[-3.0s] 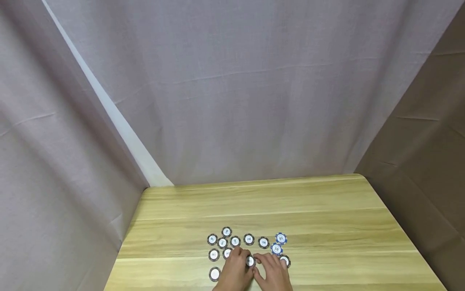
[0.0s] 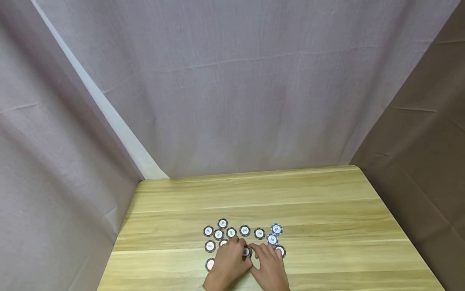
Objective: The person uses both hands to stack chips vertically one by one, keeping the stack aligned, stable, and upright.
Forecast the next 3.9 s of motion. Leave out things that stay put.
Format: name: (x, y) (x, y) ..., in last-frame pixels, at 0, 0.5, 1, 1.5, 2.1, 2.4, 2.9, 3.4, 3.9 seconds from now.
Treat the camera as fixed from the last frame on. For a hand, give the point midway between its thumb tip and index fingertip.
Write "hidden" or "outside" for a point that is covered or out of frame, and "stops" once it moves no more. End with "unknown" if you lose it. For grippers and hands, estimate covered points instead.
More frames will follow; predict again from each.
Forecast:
dark poker chip with white center: (211, 264) (211, 264) (211, 264) (212, 265) (213, 266) (215, 268) (219, 268) (228, 263) (242, 251)
left hand: (253, 253) (255, 249) (255, 252) (232, 264) (222, 264) (222, 268) (228, 268) (237, 263) (250, 251)

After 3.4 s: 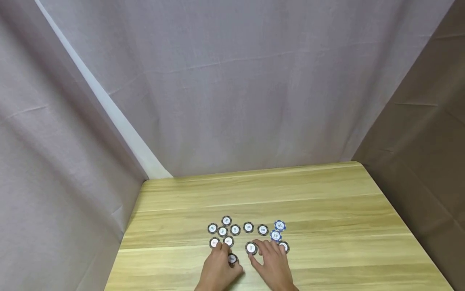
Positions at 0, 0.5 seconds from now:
dark poker chip with white center: (232, 259) (245, 247)
left hand: (241, 259) (253, 247)

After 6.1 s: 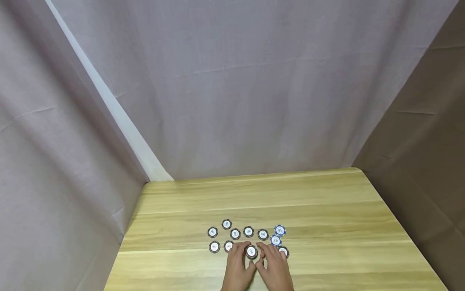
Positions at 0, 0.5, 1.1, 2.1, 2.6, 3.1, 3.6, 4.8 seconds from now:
blue poker chip: (276, 240) (276, 240) (276, 240) (262, 252) (255, 253) stops
right hand: (266, 250) (277, 243) (284, 239) (270, 250) (263, 251) (262, 249) (281, 232) (290, 234)

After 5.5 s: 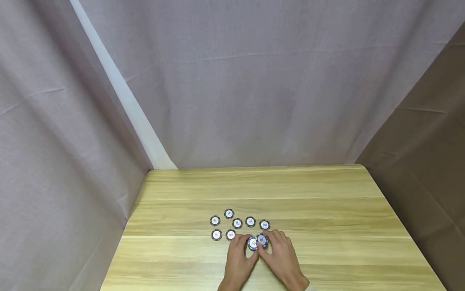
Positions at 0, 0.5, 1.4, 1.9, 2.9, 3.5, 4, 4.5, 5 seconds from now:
blue poker chip: (262, 239) (254, 242) (253, 243) (253, 243) (253, 243) hidden hidden hidden hidden
black poker chip: (283, 244) (283, 244) (282, 244) (282, 244) (257, 243) (253, 243) stops
left hand: (263, 242) (261, 242) (263, 242) (263, 243) (263, 243) (263, 242) (262, 241) (251, 243) (237, 235)
right hand: (269, 237) (261, 240) (289, 241) (288, 244) (265, 239) (262, 242) (265, 245) (265, 249) (262, 246)

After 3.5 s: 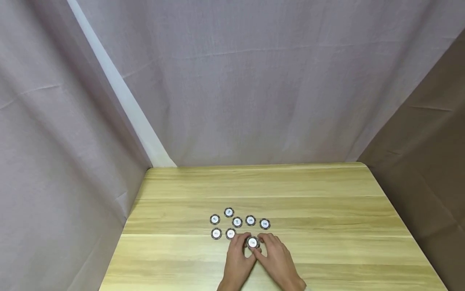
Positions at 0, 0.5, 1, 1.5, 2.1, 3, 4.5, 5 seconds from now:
dark poker chip with white center: (231, 234) (231, 234) (231, 234) (231, 234) (231, 235) (231, 235) (252, 242) (252, 243)
left hand: (263, 241) (262, 240) (251, 242) (237, 234) (237, 234) (238, 236) (259, 241) (260, 241)

